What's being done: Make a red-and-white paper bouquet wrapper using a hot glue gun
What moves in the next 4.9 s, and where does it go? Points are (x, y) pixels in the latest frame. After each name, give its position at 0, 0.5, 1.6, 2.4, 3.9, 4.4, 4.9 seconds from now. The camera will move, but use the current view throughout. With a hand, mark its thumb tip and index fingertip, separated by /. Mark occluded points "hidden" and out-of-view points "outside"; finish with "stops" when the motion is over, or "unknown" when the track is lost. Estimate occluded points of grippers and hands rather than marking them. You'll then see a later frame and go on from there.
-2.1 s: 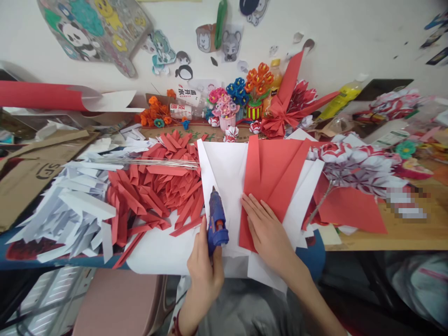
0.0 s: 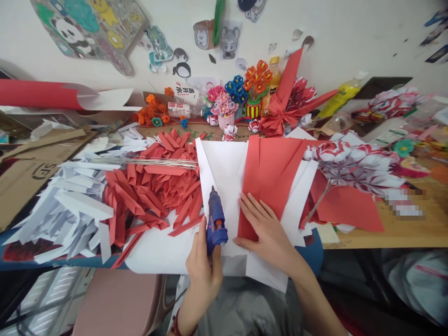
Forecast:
blue hot glue gun: (216, 221) (215, 222) (182, 241) (181, 240) (183, 228) stops
folded white paper panel: (297, 201) (297, 201) (297, 201) (297, 201) (279, 215) (282, 213) (290, 207)
folded white paper panel: (224, 184) (224, 184) (222, 195) (218, 194) (193, 189) stops
left hand: (215, 242)/(203, 219) (214, 243)/(204, 221) (190, 263)/(192, 260) (189, 265)/(187, 254) (194, 247)/(189, 238) stops
right hand: (234, 235)/(237, 198) (239, 222)/(237, 199) (225, 152)/(222, 143) (221, 140)/(219, 139) (284, 242)/(282, 244) (281, 252)/(280, 254) (284, 239)/(285, 242)

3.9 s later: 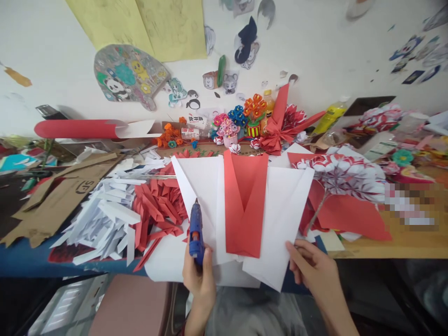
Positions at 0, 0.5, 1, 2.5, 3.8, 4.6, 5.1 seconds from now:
folded white paper panel: (281, 222) (283, 219) (290, 213) (291, 210) (275, 219) stops
right hand: (286, 245)/(286, 250) (283, 253)/(283, 257) (286, 242)/(288, 247) (284, 241)/(285, 246) (229, 156)/(232, 152) (214, 157)/(217, 157) (215, 161)/(221, 158)

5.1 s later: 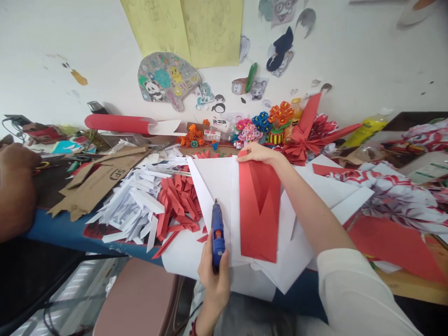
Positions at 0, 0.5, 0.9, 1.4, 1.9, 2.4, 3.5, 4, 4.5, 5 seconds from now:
blue hot glue gun: (218, 235) (219, 236) (215, 238) (218, 226) stops
folded red paper panel: (259, 209) (263, 211) (263, 217) (264, 218) (261, 214) (260, 213) (259, 203) (257, 199) (255, 198) (254, 203)
left hand: (223, 252)/(214, 236) (223, 253)/(215, 237) (218, 259)/(206, 241) (220, 243)/(214, 225) stops
right hand: (238, 163)/(243, 162) (242, 162)/(246, 161) (247, 164)/(246, 161) (246, 164)/(246, 161) (238, 163)/(239, 161) (237, 161)/(237, 155) (263, 225)/(278, 199) (262, 223)/(275, 195) (263, 221)/(273, 193) (254, 228)/(244, 211)

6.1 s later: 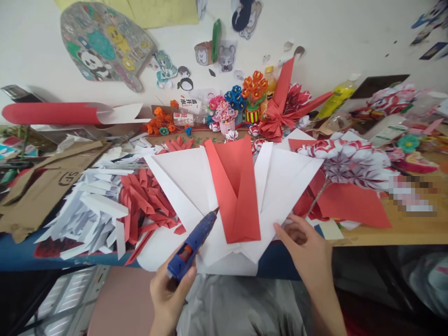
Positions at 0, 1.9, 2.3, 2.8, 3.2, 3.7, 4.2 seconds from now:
blue hot glue gun: (192, 246) hidden (187, 240) (177, 249) (178, 248) (167, 246) (167, 243)
right hand: (276, 224)/(283, 220) (287, 219)/(287, 214) stops

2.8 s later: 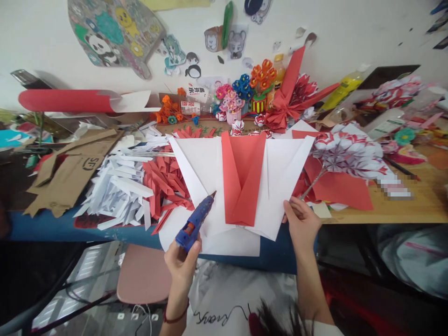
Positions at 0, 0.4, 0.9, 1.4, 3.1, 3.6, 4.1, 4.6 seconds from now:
blue hot glue gun: (195, 222) (197, 221) (189, 218) (189, 216) (202, 228) stops
left hand: (196, 241)/(193, 236) (198, 241)/(195, 231) (195, 236)/(191, 226) (196, 234)/(193, 231) (203, 243)/(197, 230) (213, 240)/(209, 247) unknown

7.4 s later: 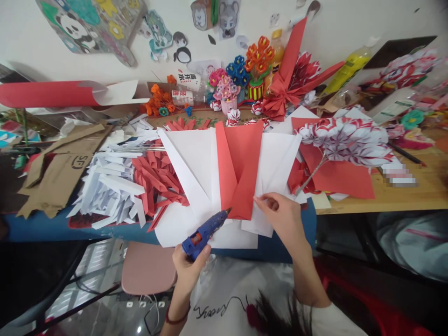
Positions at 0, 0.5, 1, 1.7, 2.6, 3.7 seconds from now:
blue hot glue gun: (204, 234) (222, 252) (231, 246) (232, 239) (236, 253) hidden
left hand: (205, 245)/(204, 251) (220, 260)/(218, 251) (227, 255)/(225, 247) (228, 252)/(225, 246) (230, 269)/(229, 253) unknown
right hand: (256, 198)/(261, 201) (249, 190)/(251, 196) (250, 185)/(252, 193) (253, 183)/(255, 191) (255, 182)/(255, 190) (252, 188)/(253, 196)

